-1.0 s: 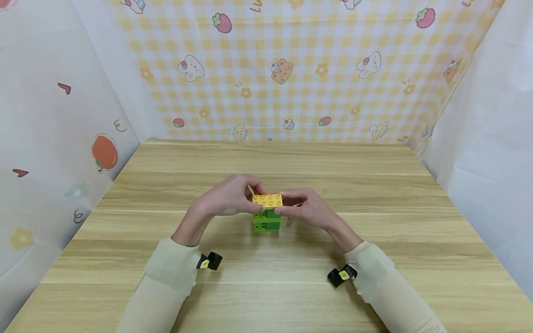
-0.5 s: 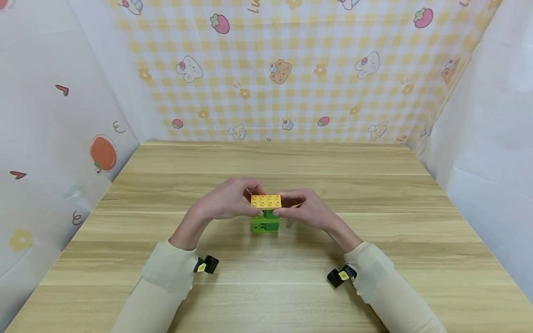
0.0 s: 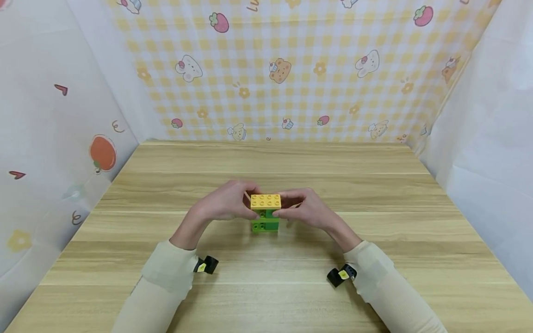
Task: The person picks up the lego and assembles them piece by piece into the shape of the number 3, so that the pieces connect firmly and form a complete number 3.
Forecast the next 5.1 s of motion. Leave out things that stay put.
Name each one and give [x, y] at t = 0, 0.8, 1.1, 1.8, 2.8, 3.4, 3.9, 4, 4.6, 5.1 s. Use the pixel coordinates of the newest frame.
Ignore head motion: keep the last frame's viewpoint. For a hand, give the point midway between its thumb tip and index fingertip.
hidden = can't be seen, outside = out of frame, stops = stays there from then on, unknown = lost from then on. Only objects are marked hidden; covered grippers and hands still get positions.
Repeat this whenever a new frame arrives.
green and yellow lego number 3: [265, 212] [265, 212] [265, 211] [268, 205] [269, 195] [269, 190] stops
left hand: [257, 212] [254, 216] [254, 215] [257, 204] [257, 190] stops
right hand: [268, 208] [269, 214] [270, 212] [273, 204] [273, 188] stops

